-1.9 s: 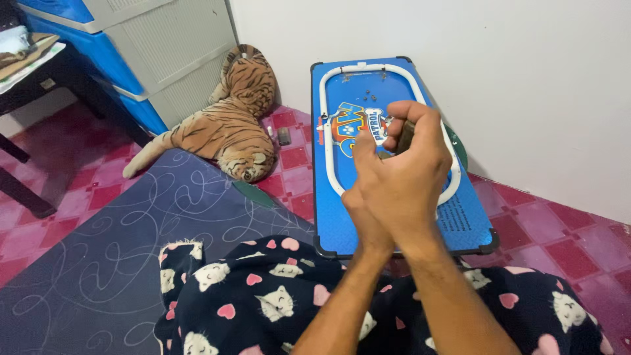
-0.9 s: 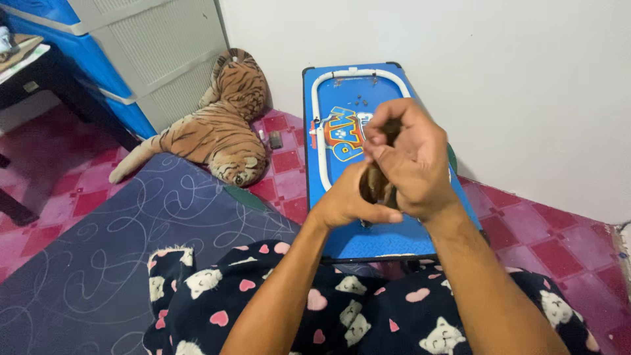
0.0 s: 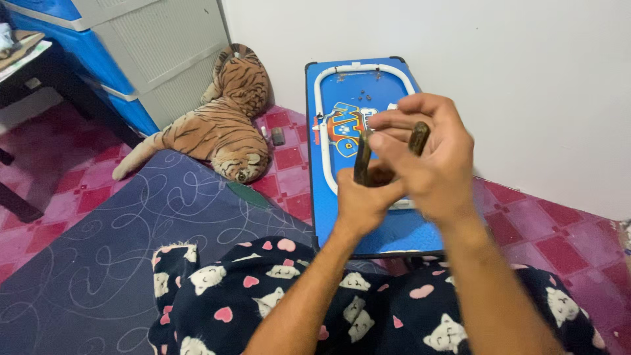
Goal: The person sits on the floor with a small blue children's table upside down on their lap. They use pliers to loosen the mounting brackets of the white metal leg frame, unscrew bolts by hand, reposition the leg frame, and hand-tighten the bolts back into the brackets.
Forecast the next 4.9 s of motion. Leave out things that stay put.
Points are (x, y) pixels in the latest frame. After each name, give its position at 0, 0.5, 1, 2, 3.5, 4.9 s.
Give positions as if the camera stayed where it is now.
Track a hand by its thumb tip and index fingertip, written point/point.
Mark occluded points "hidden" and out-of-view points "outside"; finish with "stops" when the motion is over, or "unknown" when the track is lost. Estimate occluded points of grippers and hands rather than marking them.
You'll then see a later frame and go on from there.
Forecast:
rusty pliers with olive-yellow handles: (380, 168) (381, 174) (391, 137) (377, 175) (383, 148) (387, 170)
left hand: (410, 182)/(404, 174) (409, 208)/(405, 182) (413, 202)/(384, 172) (412, 191)/(407, 181) (412, 181)/(381, 151) (398, 184)/(395, 192)
right hand: (376, 138)/(399, 105) (384, 139)/(373, 113) (377, 123)/(389, 117) (386, 165)/(350, 142) (368, 151)/(369, 123) (362, 169)/(379, 118)

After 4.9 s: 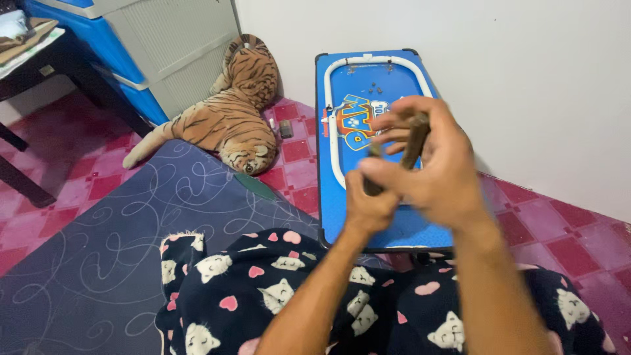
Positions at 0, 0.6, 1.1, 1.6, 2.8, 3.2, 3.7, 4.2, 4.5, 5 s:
rusty pliers with olive-yellow handles: (394, 163) (395, 169) (387, 165) (396, 175) (392, 172) (394, 176) (402, 144) (388, 172) (388, 170) (379, 162)
left hand: (405, 177)/(401, 185) (412, 194)/(405, 193) (396, 208)/(393, 143) (393, 198)/(394, 175) (387, 189)/(391, 182) (363, 180)/(363, 168) (372, 186)/(378, 180) stops
right hand: (370, 160)/(389, 108) (403, 155)/(363, 146) (393, 132)/(382, 115) (423, 153)/(407, 135) (415, 152)/(364, 119) (412, 158)/(364, 133) (402, 143)/(397, 110) (418, 154)/(370, 116) (413, 149)/(360, 115) (395, 134)/(373, 105)

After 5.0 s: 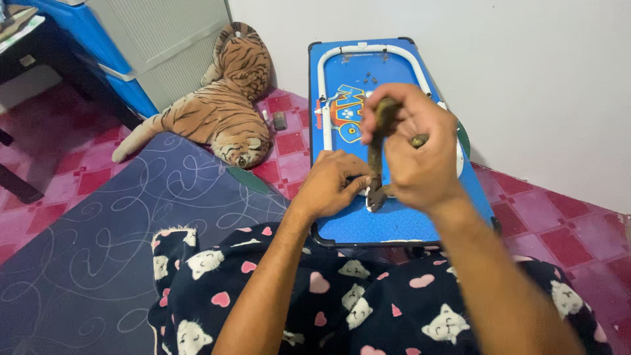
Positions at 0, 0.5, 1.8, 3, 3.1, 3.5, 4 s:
rusty pliers with olive-yellow handles: (378, 163) (396, 161) (392, 171) (386, 166) (384, 171) (386, 170) (398, 172)
right hand: (394, 133)/(371, 103) (411, 135)/(398, 84) (412, 160)/(363, 155) (394, 150)/(385, 105) (402, 156)/(374, 108) (411, 147)/(360, 126) (418, 169)/(373, 171)

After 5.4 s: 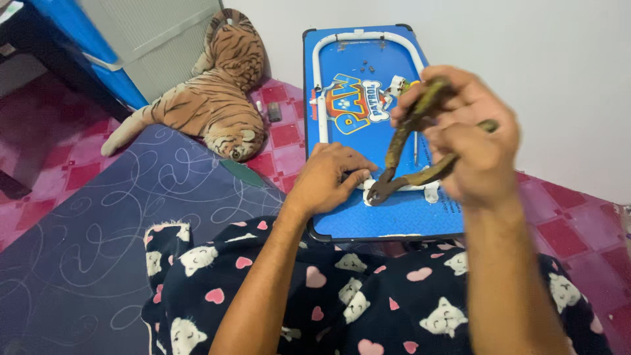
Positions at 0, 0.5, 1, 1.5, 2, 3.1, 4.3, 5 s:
rusty pliers with olive-yellow handles: (409, 163) (429, 157) (429, 205) (419, 211) (415, 214) (437, 183) (438, 180) (429, 171)
blue Paw Patrol folding table with white legs: (387, 128) (387, 128) (387, 128) (376, 124) (372, 128) (397, 107) (381, 99) (381, 99)
left hand: (368, 176)/(373, 171) (370, 182)/(375, 169) (372, 202)/(373, 185) (367, 205)/(367, 187) (368, 242)/(362, 195) (399, 227)/(388, 182) (373, 168)/(378, 161) (374, 175)/(381, 166)
right hand: (440, 132)/(423, 74) (485, 112)/(473, 72) (492, 213)/(509, 179) (448, 243)/(465, 186) (445, 235)/(454, 186) (466, 203)/(472, 151) (482, 201)/(468, 168) (479, 178)/(463, 158)

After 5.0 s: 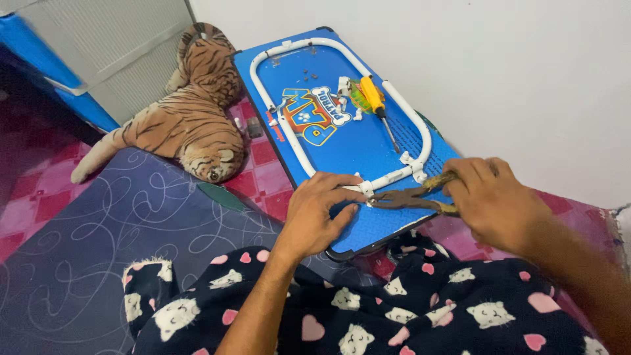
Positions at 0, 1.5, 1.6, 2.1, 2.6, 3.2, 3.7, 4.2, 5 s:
rusty pliers with olive-yellow handles: (416, 198) (415, 216) (416, 215) (417, 228) (422, 224) (421, 219) (415, 228) (413, 241) (421, 218)
left hand: (355, 209)/(362, 199) (365, 204)/(366, 198) (366, 203)/(367, 197) (382, 219)/(392, 215) (376, 219)/(388, 213) (376, 215)/(383, 199) (363, 216)/(382, 196) (359, 217)/(382, 198) (372, 215)/(385, 198)
right hand: (469, 205)/(451, 183) (464, 248)/(452, 218) (463, 249)/(447, 218) (462, 258)/(447, 231) (482, 262)/(463, 225) (482, 248)/(466, 214) (475, 280)/(478, 241) (455, 300)/(475, 250) (482, 258)/(475, 229)

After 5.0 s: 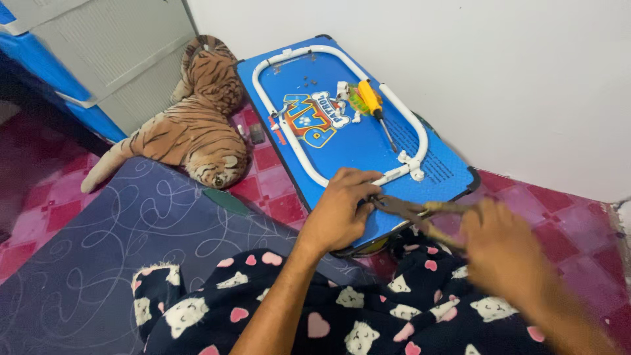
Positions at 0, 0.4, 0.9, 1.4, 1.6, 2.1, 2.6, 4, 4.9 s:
rusty pliers with olive-yellow handles: (418, 214) (417, 221) (418, 214) (418, 215) (420, 199) (406, 233) (418, 201) (407, 230) (414, 215)
right hand: (478, 250)/(470, 223) (479, 269)/(468, 234) (477, 250)/(465, 216) (486, 258)/(473, 214) (482, 218)/(462, 181) (453, 299)/(457, 259) (482, 220)/(463, 188) (451, 288)/(452, 254) (478, 252)/(469, 227)

